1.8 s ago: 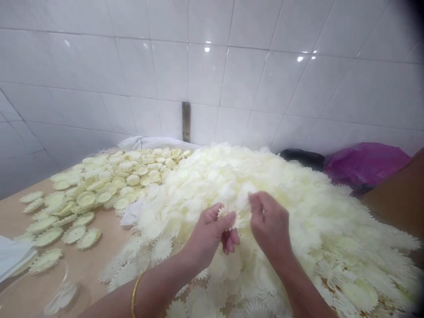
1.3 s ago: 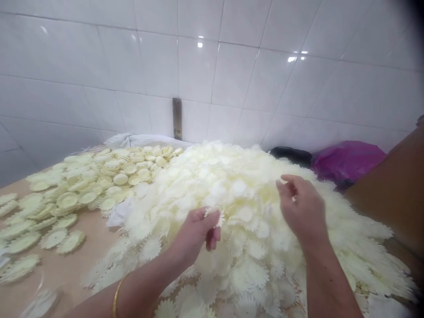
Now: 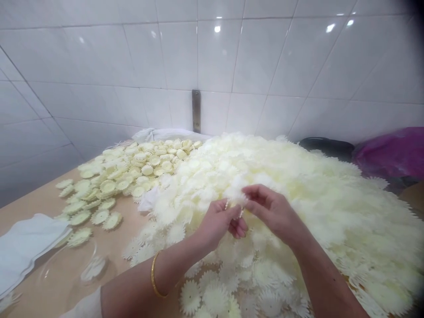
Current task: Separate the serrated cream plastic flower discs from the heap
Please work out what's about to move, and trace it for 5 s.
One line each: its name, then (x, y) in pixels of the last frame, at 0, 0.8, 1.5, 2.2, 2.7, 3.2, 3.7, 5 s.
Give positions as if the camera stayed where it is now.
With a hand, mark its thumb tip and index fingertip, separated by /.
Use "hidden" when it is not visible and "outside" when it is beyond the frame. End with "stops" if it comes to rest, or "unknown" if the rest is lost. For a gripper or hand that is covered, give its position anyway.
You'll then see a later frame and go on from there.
stack of serrated cream flower discs: (235, 207) (237, 208) (237, 209) (235, 210) (238, 209) (238, 208) (241, 205) (237, 198)
serrated cream flower disc: (238, 194) (267, 189) (307, 175) hidden hidden hidden hidden hidden
left hand: (246, 205)/(244, 215) (248, 210)/(251, 209) (243, 205)/(242, 212) (241, 201)/(241, 219) (231, 192)/(246, 222) (236, 191)/(249, 221) (244, 197)/(247, 215) (237, 195)/(236, 209)
right hand: (244, 199)/(244, 199) (264, 191)/(272, 202) (309, 187)/(301, 170) (243, 207)/(240, 210) (249, 211)/(246, 222) (248, 211)/(246, 221) (249, 209)/(246, 216) (261, 187)/(259, 200)

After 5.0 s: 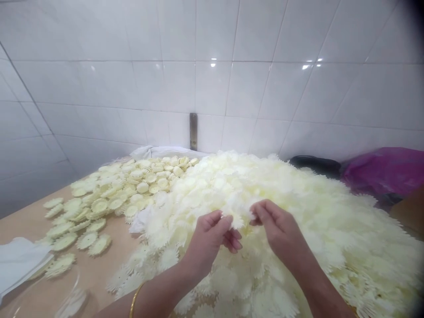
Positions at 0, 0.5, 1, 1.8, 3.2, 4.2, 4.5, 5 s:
stack of serrated cream flower discs: (231, 218) (234, 224) (233, 219) (239, 226) (242, 234) (238, 227) (235, 223) (241, 233)
serrated cream flower disc: (249, 212) (255, 207) (269, 201) (302, 199) hidden hidden hidden hidden
left hand: (231, 215)/(230, 229) (237, 221)/(234, 237) (235, 219)/(234, 234) (242, 225)/(239, 242) (243, 228)/(248, 242) (238, 230)/(232, 241) (234, 225)/(230, 236) (242, 233)/(237, 244)
right hand: (254, 206)/(253, 219) (255, 203)/(260, 221) (266, 202)/(269, 214) (305, 189)/(307, 208) (248, 231)/(241, 242) (256, 211)/(257, 221) (254, 209)/(254, 221) (247, 215)/(253, 221)

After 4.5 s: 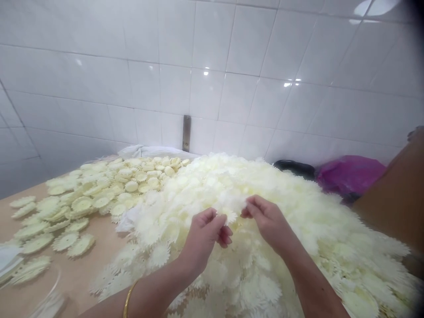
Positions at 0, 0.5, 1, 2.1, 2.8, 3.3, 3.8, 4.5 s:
stack of serrated cream flower discs: (227, 216) (233, 223) (232, 225) (236, 229) (231, 229) (234, 229) (233, 226) (228, 222)
serrated cream flower disc: (242, 205) (243, 204) (278, 196) hidden hidden hidden hidden hidden
left hand: (226, 216)/(223, 228) (233, 223)/(229, 234) (232, 225)/(226, 239) (236, 227)/(239, 239) (239, 232)/(233, 237) (236, 229)/(234, 238) (234, 226)/(235, 235) (228, 221)/(227, 233)
right hand: (244, 202)/(245, 214) (238, 206)/(244, 213) (281, 191)/(293, 213) (241, 226)/(237, 238) (241, 229)/(236, 243) (243, 227)/(248, 243) (239, 223)/(244, 238) (238, 222)/(235, 229)

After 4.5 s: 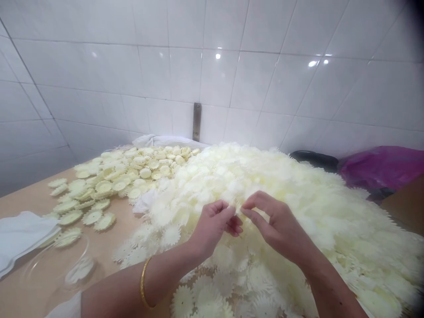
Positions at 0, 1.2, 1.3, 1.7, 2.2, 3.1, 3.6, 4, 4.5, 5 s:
stack of serrated cream flower discs: (237, 209) (239, 209) (239, 208) (239, 207) (238, 209) (229, 251) (235, 234) (229, 239) (234, 240) (226, 238)
left hand: (237, 208)/(236, 219) (239, 207)/(236, 216) (238, 206)/(235, 216) (237, 206)/(233, 217) (240, 207)/(236, 219) (232, 250)/(227, 267) (237, 235)/(232, 245) (231, 236)/(236, 247) (231, 235)/(239, 252) (232, 239)/(228, 247)
right hand: (248, 209)/(245, 216) (255, 204)/(256, 214) (257, 203)/(257, 213) (256, 201)/(257, 210) (242, 213)/(244, 211) (335, 235)/(347, 254) (292, 227)/(286, 223) (235, 239)/(231, 247) (242, 240)/(241, 251) (237, 245)/(229, 246)

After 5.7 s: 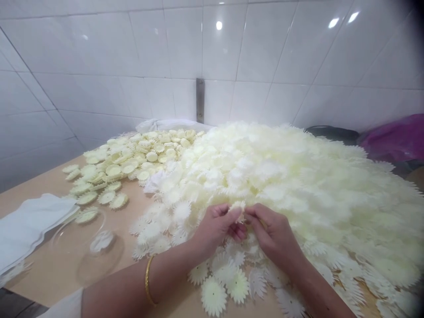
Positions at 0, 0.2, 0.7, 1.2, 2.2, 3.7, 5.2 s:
stack of serrated cream flower discs: (238, 210) (239, 210) (237, 215) (239, 211) (240, 217) (237, 216) (244, 216)
left hand: (241, 208)/(243, 220) (239, 204)/(241, 217) (236, 210)/(239, 213) (241, 209)/(237, 218) (242, 212)/(233, 221) (239, 207)/(232, 222) (240, 213)/(234, 226)
right hand: (249, 214)/(244, 223) (252, 212)/(247, 219) (252, 215)/(242, 217) (245, 219)/(240, 205) (252, 216)/(244, 210) (243, 218)/(242, 225) (256, 207)/(252, 214)

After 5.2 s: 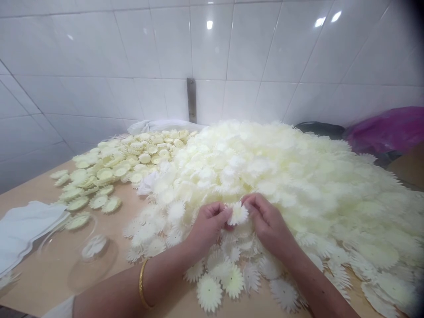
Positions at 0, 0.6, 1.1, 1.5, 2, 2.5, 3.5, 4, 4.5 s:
stack of serrated cream flower discs: (237, 213) (233, 209) (236, 212) (223, 206) (230, 216) (233, 209) (242, 210) (248, 217) (229, 186)
serrated cream flower disc: hidden hidden (248, 204) (290, 185) hidden hidden hidden hidden hidden
left hand: (233, 209)/(228, 223) (235, 211)/(230, 218) (239, 214)/(233, 219) (229, 208)/(222, 211) (230, 207)/(236, 212) (233, 204)/(232, 214) (244, 204)/(243, 219) (252, 215)/(247, 217) (229, 190)/(224, 195)
right hand: (247, 203)/(245, 211) (235, 215)/(238, 217) (258, 199)/(258, 209) (289, 186)/(286, 197) (257, 206)/(250, 206) (251, 214)/(241, 205) (248, 202)/(254, 214) (247, 204)/(258, 220) (267, 193)/(263, 196)

